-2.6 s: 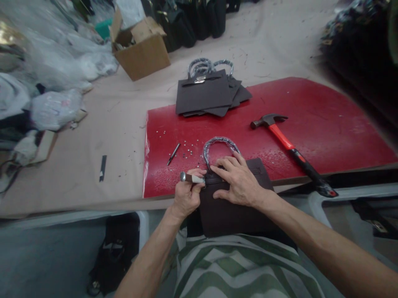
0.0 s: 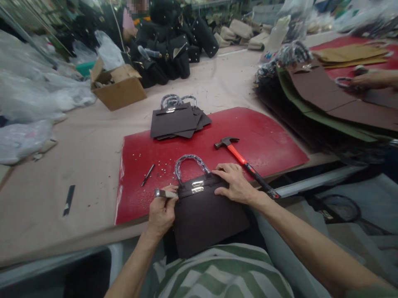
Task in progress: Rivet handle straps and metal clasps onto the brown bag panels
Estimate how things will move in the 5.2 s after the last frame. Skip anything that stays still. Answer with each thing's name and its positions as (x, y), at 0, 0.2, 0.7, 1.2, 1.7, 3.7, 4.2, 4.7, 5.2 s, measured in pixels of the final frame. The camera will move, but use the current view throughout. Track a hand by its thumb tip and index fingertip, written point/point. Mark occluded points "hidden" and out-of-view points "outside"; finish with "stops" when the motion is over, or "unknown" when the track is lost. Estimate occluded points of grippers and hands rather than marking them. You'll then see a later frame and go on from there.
claw hammer with red and black handle: (244, 163) (244, 163) (244, 163) (244, 163) (244, 163) outside (252, 153) (248, 153) (248, 153)
two-pronged metal punch: (166, 194) (156, 187) (200, 174) (211, 181) (217, 186) (222, 176) (223, 174) (190, 166) (128, 175)
left hand: (172, 195)/(174, 193) (173, 188)/(174, 185) (208, 180)/(209, 179) (216, 184)/(217, 181) (220, 185)/(221, 184) (221, 183)/(225, 180) (221, 183)/(223, 182) (196, 169)/(199, 168) (133, 178)/(128, 180)
right hand: (214, 191)/(211, 172) (212, 192)/(213, 172) (217, 194)/(218, 171) (217, 192)/(217, 172) (218, 191)/(217, 172) (322, 190)/(310, 203) (247, 157)/(249, 158) (218, 187)/(211, 173) (213, 183)/(211, 181)

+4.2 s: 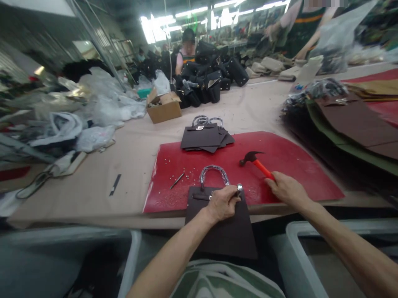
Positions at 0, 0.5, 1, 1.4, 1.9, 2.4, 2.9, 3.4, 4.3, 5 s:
two-pronged metal punch: (239, 190) (210, 177) (159, 176) (155, 179) (155, 179) (155, 179) (156, 174) (156, 178) stops
flat dark metal punch: (115, 185) (115, 185) (115, 185) (115, 185) (115, 185) (115, 185) (115, 185) (115, 185) (117, 181) (193, 195)
left hand: (236, 199)/(238, 199) (215, 181)/(218, 181) (162, 179)/(158, 180) (201, 200)/(203, 199) (194, 191)/(193, 195) (199, 194)/(199, 194) (162, 175)/(161, 177) (168, 176)/(167, 178) (123, 170)/(118, 179) (200, 199)/(199, 195)
right hand: (265, 180)/(267, 182) (233, 204)/(227, 189) (229, 199)/(226, 196) (229, 195)/(231, 196) (231, 189)/(231, 189) (227, 190)/(228, 187) (214, 204)/(214, 190) (214, 204)/(215, 189) (213, 208)/(214, 190) (212, 214)/(213, 195)

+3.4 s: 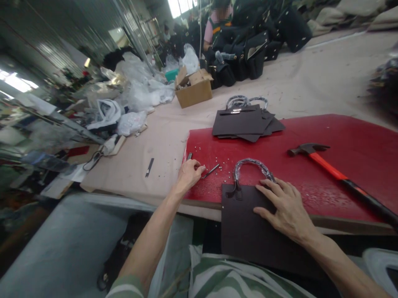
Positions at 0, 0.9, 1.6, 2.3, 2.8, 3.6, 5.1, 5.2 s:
claw hammer with red and black handle: (343, 179) (343, 179) (343, 179) (343, 179) (343, 179) (343, 179) hidden (377, 259)
flat dark metal punch: (149, 167) (153, 165) (233, 191) (238, 193) (240, 198) (244, 198) (256, 198) (255, 198)
left hand: (201, 165)/(199, 167) (158, 156)/(154, 164) (242, 197)/(241, 192) (244, 197)/(246, 193) (248, 202)/(249, 198) (250, 202)/(254, 198) (255, 203)/(260, 202) (255, 203)/(259, 202)
right hand: (256, 205)/(258, 187) (255, 209)/(257, 188) (254, 215)/(255, 193) stops

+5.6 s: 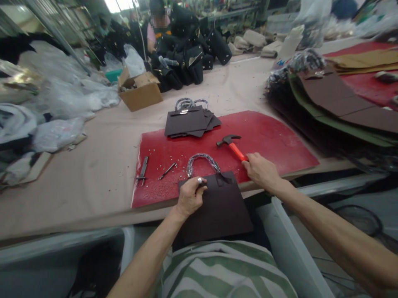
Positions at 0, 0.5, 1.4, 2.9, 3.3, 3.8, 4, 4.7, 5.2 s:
claw hammer with red and black handle: (248, 163) (245, 160) (245, 160) (265, 197) (256, 169) (249, 163) stops
flat dark metal punch: (201, 182) (197, 187) (199, 185) (210, 181) (210, 180) (193, 175) (149, 162) (115, 181) (115, 181)
left hand: (203, 186)/(206, 182) (201, 187)/(203, 184) (205, 185)/(206, 182) (209, 185)/(211, 183) (209, 185)/(211, 183) (197, 177)/(199, 176) (156, 165)/(156, 164) (157, 166)/(156, 167) (172, 166)/(171, 167)
right hand: (243, 162)/(242, 163) (211, 193)/(210, 176) (211, 194)/(210, 176) (265, 196)/(274, 205) (252, 166)/(254, 175) (209, 194)/(207, 176) (210, 193)/(209, 175) (210, 189)/(208, 174) (209, 193)/(208, 175)

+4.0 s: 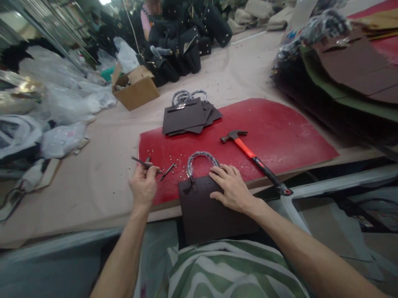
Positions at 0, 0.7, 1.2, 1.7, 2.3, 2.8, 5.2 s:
claw hammer with red and black handle: (254, 159) (254, 159) (254, 159) (254, 159) (254, 159) (261, 166) (240, 146)
flat dark metal punch: (146, 165) (117, 183) stops
thin round hole punch: (167, 171) (167, 171) (163, 166) (198, 180) (204, 181) (207, 182) (168, 165)
left hand: (152, 167)/(152, 166) (156, 167)/(155, 168) (169, 167)/(168, 169) (200, 182)/(202, 182) (204, 184)/(208, 184) (206, 184)/(210, 183) (198, 179)/(189, 179)
right hand: (211, 193)/(209, 174) (211, 189)/(209, 173) (210, 193)/(208, 174) (210, 193)/(208, 174) (234, 168)/(235, 156) (250, 161)/(252, 166) (216, 171)/(219, 171)

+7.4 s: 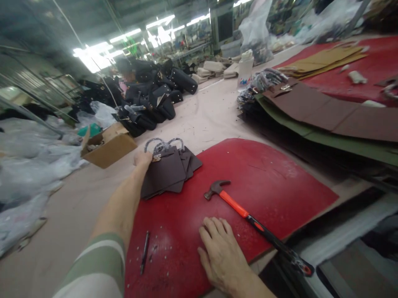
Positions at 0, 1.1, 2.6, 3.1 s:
two-pronged metal punch: (106, 271) (106, 271) (110, 265) outside
right hand: (199, 247)/(198, 231) (196, 281)/(187, 255) outside/(179, 257) outside/(181, 260)

